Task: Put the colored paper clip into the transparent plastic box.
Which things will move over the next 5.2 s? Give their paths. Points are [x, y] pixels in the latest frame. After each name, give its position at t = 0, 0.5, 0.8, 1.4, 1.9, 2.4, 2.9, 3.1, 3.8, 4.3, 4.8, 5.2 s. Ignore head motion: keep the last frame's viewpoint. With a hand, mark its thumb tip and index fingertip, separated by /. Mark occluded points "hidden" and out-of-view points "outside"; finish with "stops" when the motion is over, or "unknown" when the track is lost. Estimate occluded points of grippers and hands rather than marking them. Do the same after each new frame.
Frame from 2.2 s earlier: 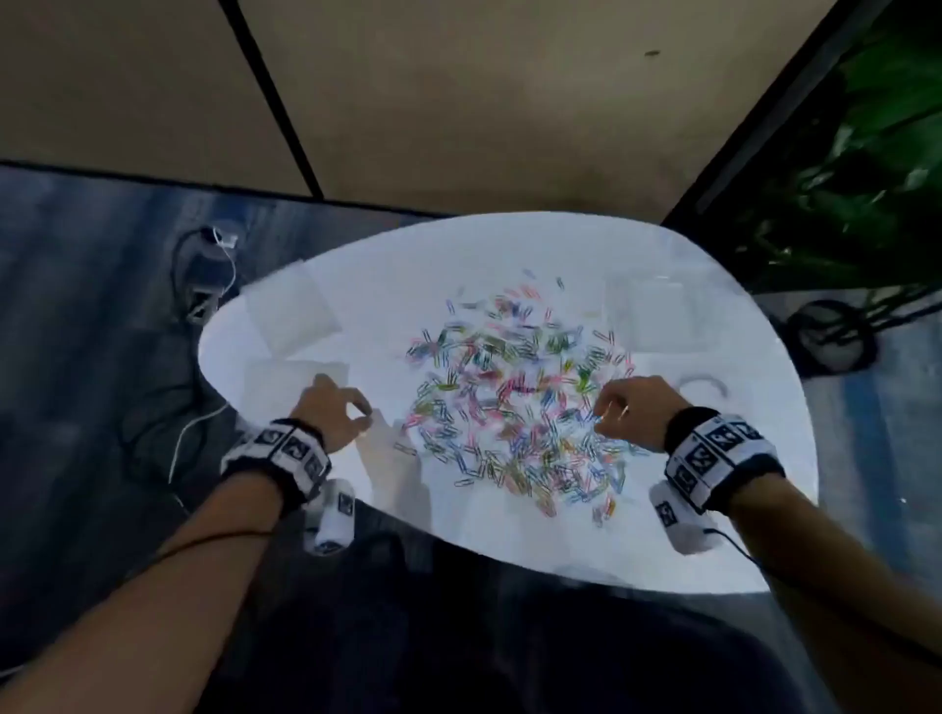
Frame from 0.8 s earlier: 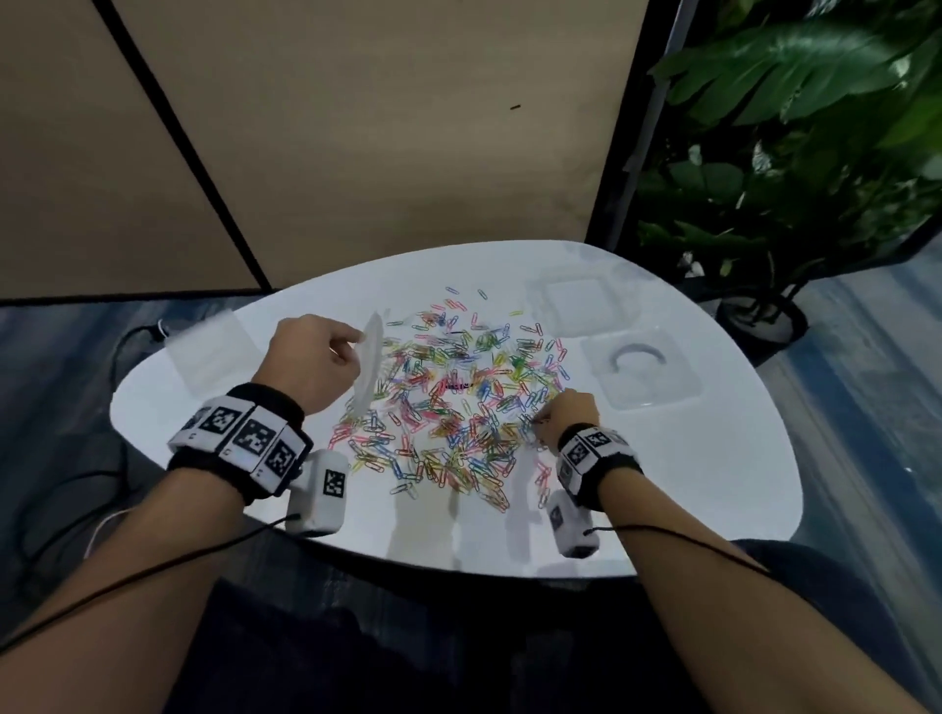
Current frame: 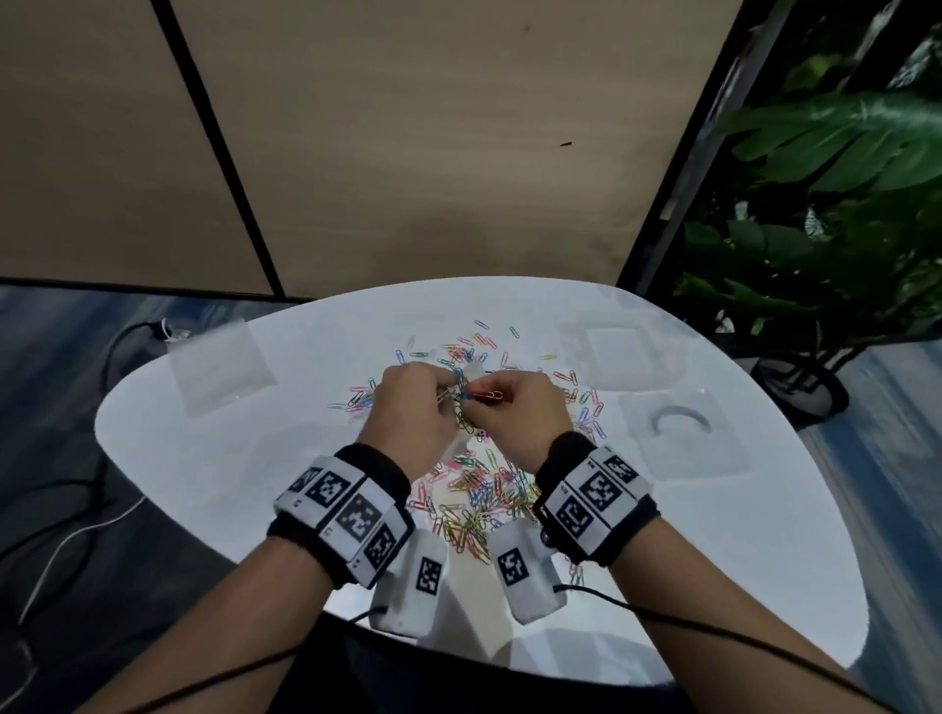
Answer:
small transparent plastic bag: [458, 409] [473, 434] [484, 401] [450, 392] [380, 411] [406, 464] [413, 425] [396, 414] [391, 436] [415, 456] [450, 466] [431, 456]
left hand: [442, 398]/[464, 385] [459, 401]/[478, 391] [458, 374]/[473, 372] [439, 348]/[443, 354] [377, 367]/[379, 375] [409, 407]/[430, 416] [397, 384]/[413, 390] [377, 374]/[395, 381] [380, 390]/[398, 389] [416, 403]/[433, 413] [440, 413]/[456, 424] [424, 398]/[443, 398]
right hand: [465, 402]/[464, 397] [495, 423]/[472, 396] [543, 418]/[521, 411] [546, 543]/[535, 478] [532, 465]/[527, 463] [433, 425]/[428, 417] [456, 413]/[437, 403] [508, 549]/[514, 489] [503, 506]/[498, 506] [449, 421]/[443, 417] [463, 432]/[457, 420] [465, 419]/[441, 413]

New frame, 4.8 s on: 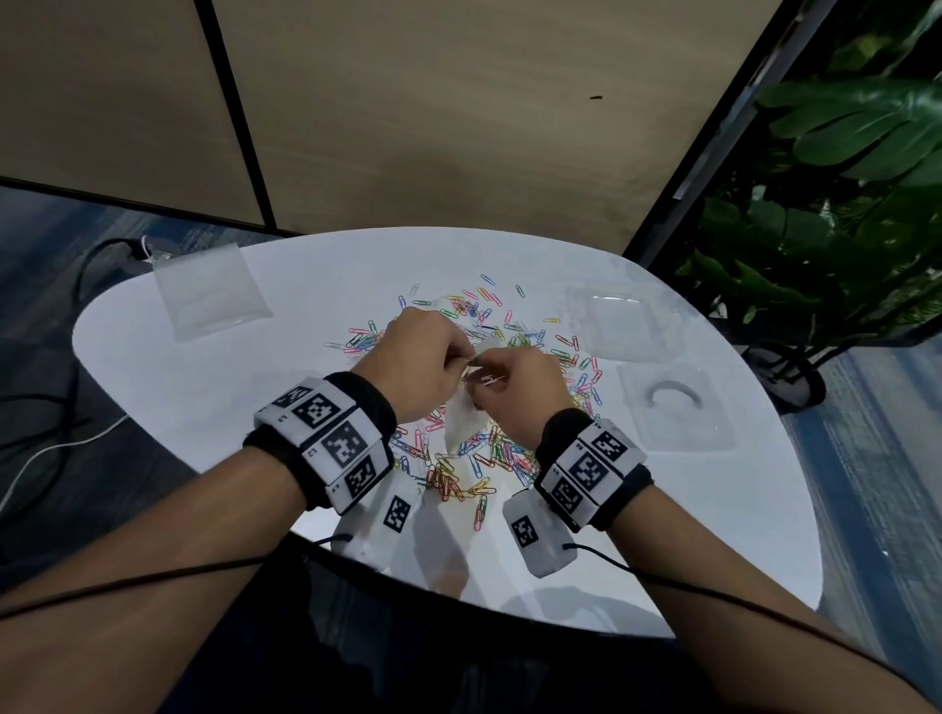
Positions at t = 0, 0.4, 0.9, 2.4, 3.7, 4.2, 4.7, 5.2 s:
small transparent plastic bag: [462, 412] [446, 399] [352, 366] [445, 428] [432, 400] [436, 402] [454, 423] [456, 394]
left hand: [455, 358]/[468, 372] [440, 341]/[458, 344] [334, 321]/[352, 319] [461, 356]/[477, 352] [420, 348]/[439, 345] [426, 350]/[444, 349] [450, 362]/[467, 376] [445, 346]/[461, 342]
right hand: [472, 381]/[467, 369] [478, 367]/[453, 360] [465, 445]/[460, 421] [470, 395]/[462, 387] [520, 467]/[522, 424] [543, 416]/[544, 412] [475, 385]/[471, 375] [507, 377]/[489, 370]

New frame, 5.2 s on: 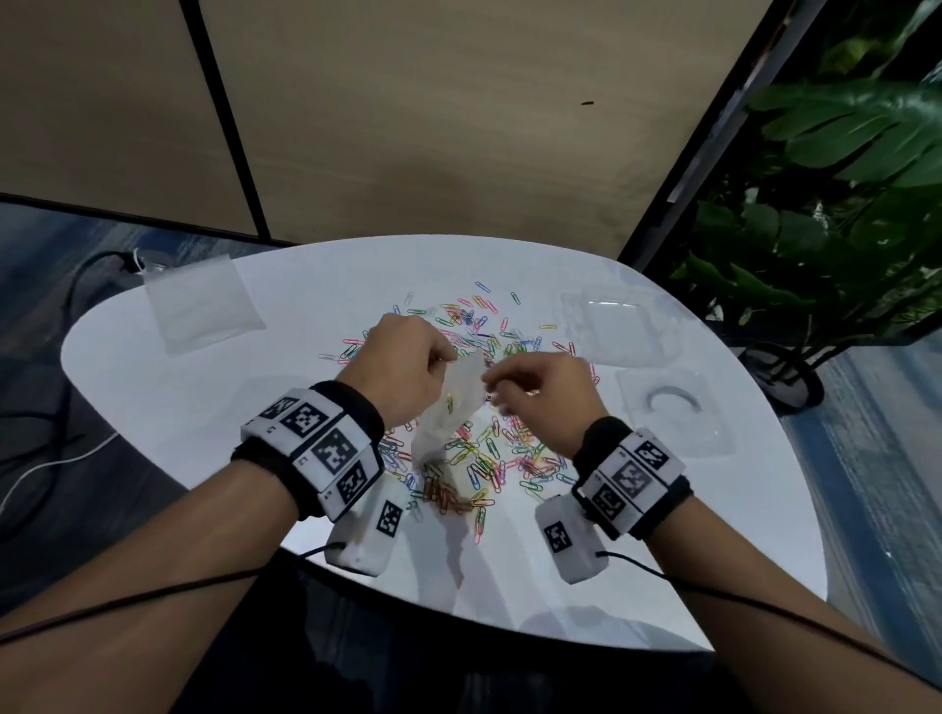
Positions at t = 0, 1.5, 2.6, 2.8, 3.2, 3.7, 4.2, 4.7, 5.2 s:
small transparent plastic bag: [452, 405] [441, 440] [385, 394] [312, 398] [298, 420] [310, 420] [298, 454] [291, 442] [252, 401]
left hand: [439, 356]/[456, 352] [452, 376]/[470, 387] [359, 341]/[382, 335] [288, 347]/[310, 341] [294, 372]/[308, 381] [311, 374]/[321, 383] [306, 383]/[330, 400] [262, 369]/[286, 374] [224, 364]/[255, 367]
right hand: [503, 386]/[484, 380] [461, 410]/[456, 391] [546, 528]/[558, 449] [485, 540]/[501, 454] [470, 480]/[466, 460] [442, 392]/[442, 386] [319, 420]/[297, 410] [316, 384]/[295, 378] [368, 487]/[320, 458]

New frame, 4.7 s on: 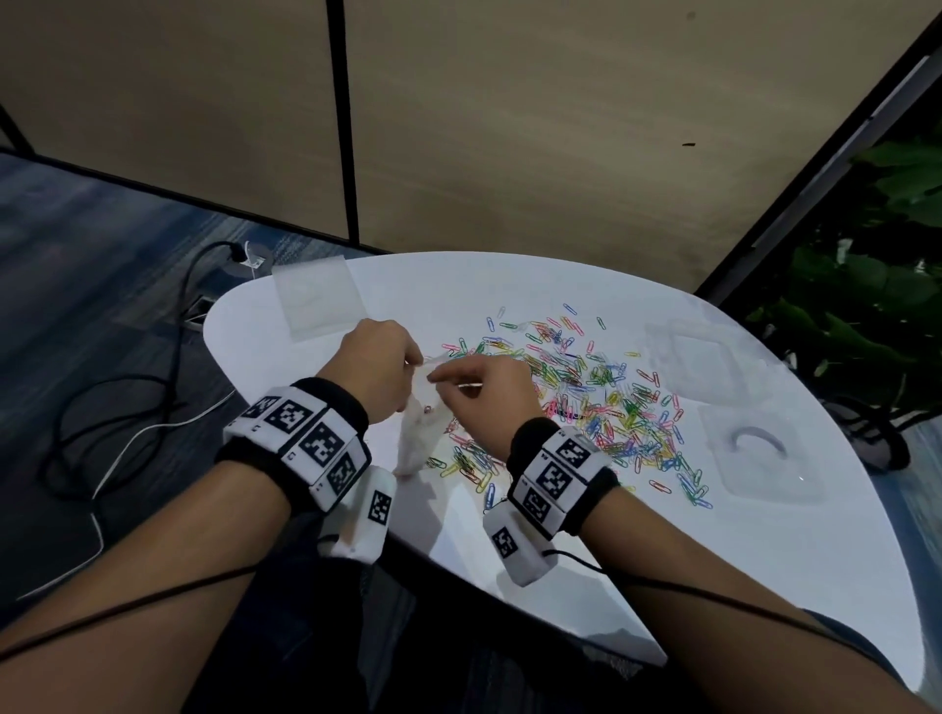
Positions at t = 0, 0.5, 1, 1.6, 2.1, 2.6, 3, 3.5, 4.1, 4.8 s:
small transparent plastic bag: [422, 431] [391, 390] [413, 409] [424, 436] [428, 429] [420, 415] [422, 417] [436, 418] [439, 452] [437, 414]
left hand: [407, 362]/[423, 369] [374, 354]/[394, 360] [390, 369]/[413, 368] [418, 383]/[432, 391] [411, 379]/[430, 397] [397, 372]/[414, 378] [396, 384]/[418, 393] [418, 383]/[441, 384] [453, 394]/[455, 414] [419, 368]/[432, 385]
right hand: [450, 381]/[431, 374] [464, 485]/[421, 452] [488, 433]/[487, 421] [431, 397]/[449, 383] [455, 391]/[439, 391] [489, 516]/[455, 472] [513, 498]/[498, 492] [512, 397]/[509, 384] [464, 419]/[454, 413] [482, 468]/[446, 463]

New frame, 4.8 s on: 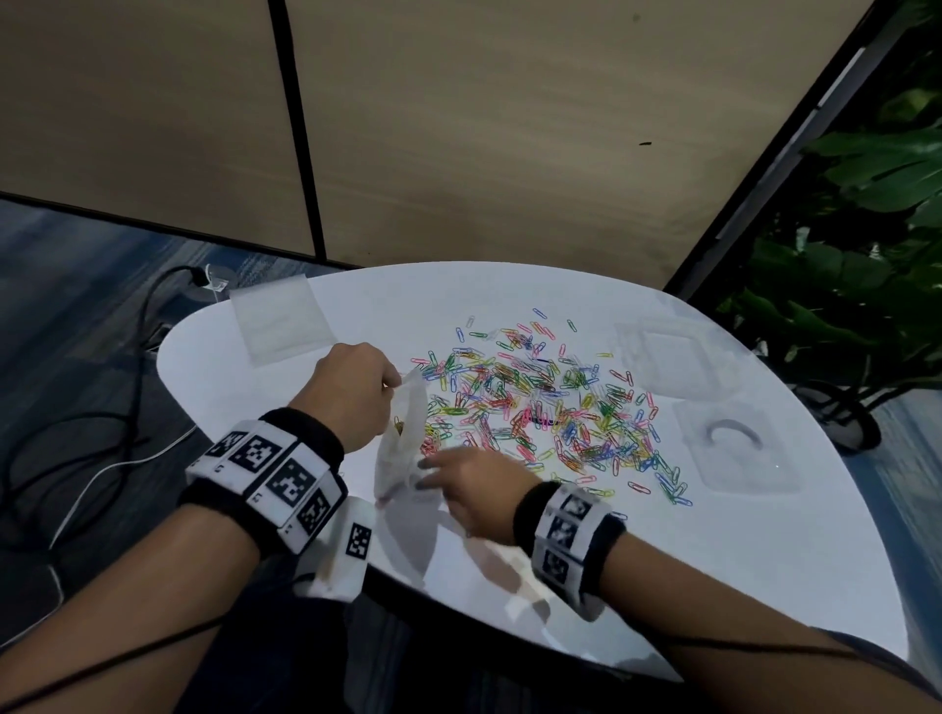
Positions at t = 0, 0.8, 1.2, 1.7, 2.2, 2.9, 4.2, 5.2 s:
small transparent plastic bag: [400, 436] [399, 435] [400, 434] [398, 457] [345, 418] [383, 429] [403, 458] [356, 427]
left hand: [379, 390]/[393, 406] [384, 391]/[401, 394] [383, 394]/[403, 396] [386, 393]/[407, 397] [327, 378]/[346, 375] [363, 389]/[384, 387] [399, 404]/[411, 415] [330, 385]/[353, 384]
right hand: [454, 487]/[417, 484] [499, 481]/[487, 475] [479, 407]/[479, 398] [432, 412]/[400, 407] [440, 451]/[409, 426] [476, 372]/[475, 359] [427, 425]/[412, 422] [425, 433]/[417, 406]

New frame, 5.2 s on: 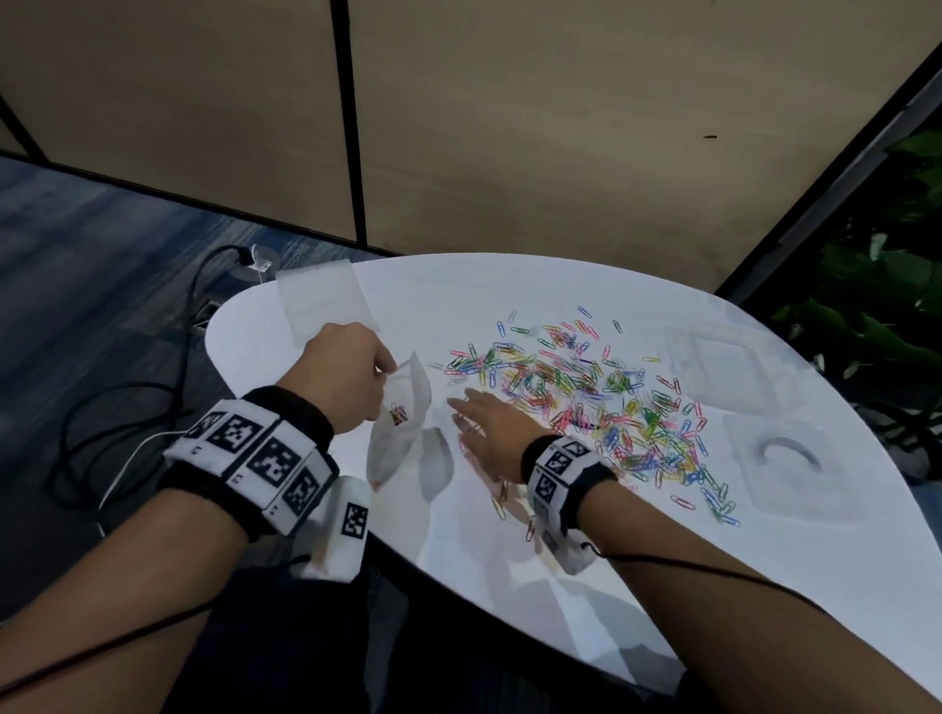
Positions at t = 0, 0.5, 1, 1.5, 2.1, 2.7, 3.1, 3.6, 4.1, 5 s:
small transparent plastic bag: [399, 418] [408, 417] [421, 422] [423, 452] [435, 418] [485, 434] [496, 443] [488, 436] [492, 433] [474, 424]
left hand: [375, 374]/[397, 374] [381, 396]/[407, 380] [396, 411]/[424, 385] [425, 414]/[445, 405] [415, 399]/[425, 398] [471, 422]/[486, 404] [477, 432]/[498, 414] [467, 434]/[492, 403] [471, 413]/[489, 402] [458, 400]/[472, 387]
right hand: [463, 428]/[455, 399] [513, 503]/[475, 452] [522, 429]/[523, 425] [447, 424]/[434, 403] [499, 537]/[482, 485] [576, 505]/[553, 477] [590, 464]/[592, 465] [556, 488]/[539, 484] [535, 415]/[531, 407] [581, 492]/[606, 442]

